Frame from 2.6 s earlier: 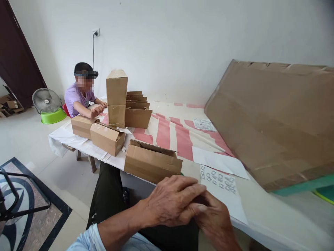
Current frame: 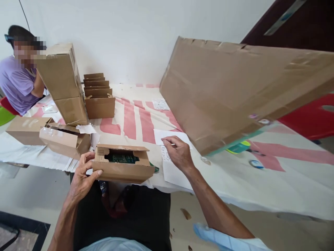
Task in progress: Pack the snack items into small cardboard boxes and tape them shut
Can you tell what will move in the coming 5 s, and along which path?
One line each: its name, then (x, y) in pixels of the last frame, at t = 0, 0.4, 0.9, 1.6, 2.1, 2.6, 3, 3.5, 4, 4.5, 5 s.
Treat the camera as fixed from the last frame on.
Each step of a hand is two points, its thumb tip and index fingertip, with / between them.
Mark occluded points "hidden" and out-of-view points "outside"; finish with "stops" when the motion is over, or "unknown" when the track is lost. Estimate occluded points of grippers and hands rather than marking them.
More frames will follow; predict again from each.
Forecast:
open small cardboard box with notched flaps: (123, 165) (129, 167) (130, 167) (125, 173) stops
white paper sheet with stickers: (87, 130) (87, 130) (92, 129) (84, 147) (89, 147) (101, 151) (95, 161) (93, 165) (94, 167) (94, 170) (84, 169)
crumpled sticker scrap: hidden hidden hidden hidden hidden hidden (138, 162) (129, 166) (124, 163) (124, 162) (114, 159)
left hand: (102, 168)/(101, 170) (98, 166)/(98, 172) (92, 166)/(97, 170) (85, 151)/(90, 135) (85, 152)/(90, 133) (86, 153)/(87, 137) (84, 159)/(82, 147) (86, 164)/(84, 152) (91, 169)/(91, 156) (92, 175)/(95, 160) (81, 172)/(87, 155)
right hand: (164, 141)/(161, 143) (116, 136)/(118, 134) (100, 126)/(103, 130) (110, 153)/(101, 155) (123, 127)/(120, 132) unknown

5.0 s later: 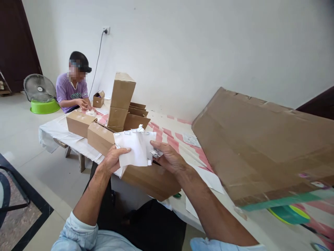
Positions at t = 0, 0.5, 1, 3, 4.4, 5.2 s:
white paper sheet with stickers: (135, 148) (121, 137) (113, 136) (100, 127) (105, 139) (105, 148)
crumpled sticker scrap: (156, 151) (139, 139) (128, 134) (116, 130) (127, 139) (132, 141)
left hand: (132, 150)/(132, 144) (105, 137)/(105, 130) (96, 138)/(96, 130) (87, 113)/(86, 114) (92, 127)/(91, 129) (96, 130)/(95, 133)
right hand: (151, 140)/(149, 145) (131, 133)/(136, 135) (122, 131)/(129, 131) (110, 127)/(115, 128) (122, 134)/(125, 138) (128, 134)/(129, 139)

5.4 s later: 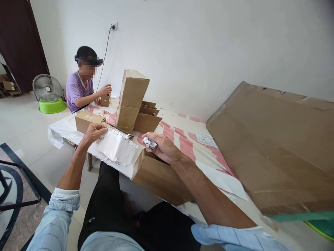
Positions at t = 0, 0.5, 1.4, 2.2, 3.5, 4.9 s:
white paper sheet with stickers: (118, 148) (119, 153) (167, 163) hidden (213, 225) (198, 191)
crumpled sticker scrap: (150, 143) (155, 148) hidden hidden (320, 244) (320, 244)
left hand: (108, 131)/(106, 133) (109, 134)/(107, 137) (130, 137)/(125, 138) (168, 151)/(162, 151) (213, 195)/(196, 191) (184, 193)/(173, 185)
right hand: (145, 133)/(143, 139) (150, 136)/(153, 145) (218, 166)/(203, 182) (283, 206)/(283, 203) (208, 193)/(207, 206) (204, 180)/(213, 196)

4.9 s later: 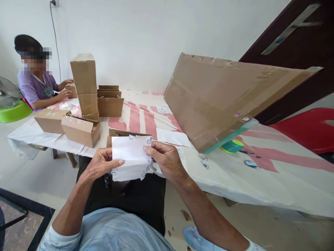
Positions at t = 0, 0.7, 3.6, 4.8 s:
open small cardboard box with notched flaps: (129, 136) (129, 136) (129, 136) (149, 149)
white paper sheet with stickers: (131, 158) (108, 156) (77, 107) (77, 107)
left hand: (126, 163)/(124, 159) (103, 151)/(104, 151) (80, 100)/(81, 99) (130, 151)/(131, 140)
right hand: (140, 147)/(150, 157) (132, 144)/(127, 148) (170, 142)/(165, 139) (159, 163)/(156, 159)

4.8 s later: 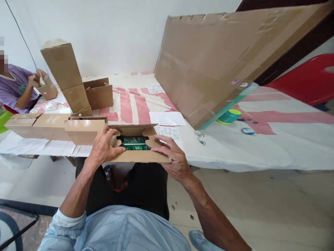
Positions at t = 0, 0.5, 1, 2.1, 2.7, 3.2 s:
open small cardboard box with notched flaps: (137, 144) (137, 146) (135, 147) (131, 150) (136, 150) (124, 145)
green snack tub: (135, 144) (135, 144) (134, 145) hidden (131, 145) (121, 140)
small cardboard box with loose taped flap: (86, 130) (86, 130) (83, 136) (61, 144) stops
left hand: (121, 147)/(120, 135) (126, 150)/(121, 137) (112, 129)/(111, 131) (120, 155)/(115, 134) (125, 169)/(119, 131) (113, 161)/(105, 128)
right hand: (152, 154)/(149, 151) (143, 145)/(138, 141) (137, 150)/(129, 145) unknown

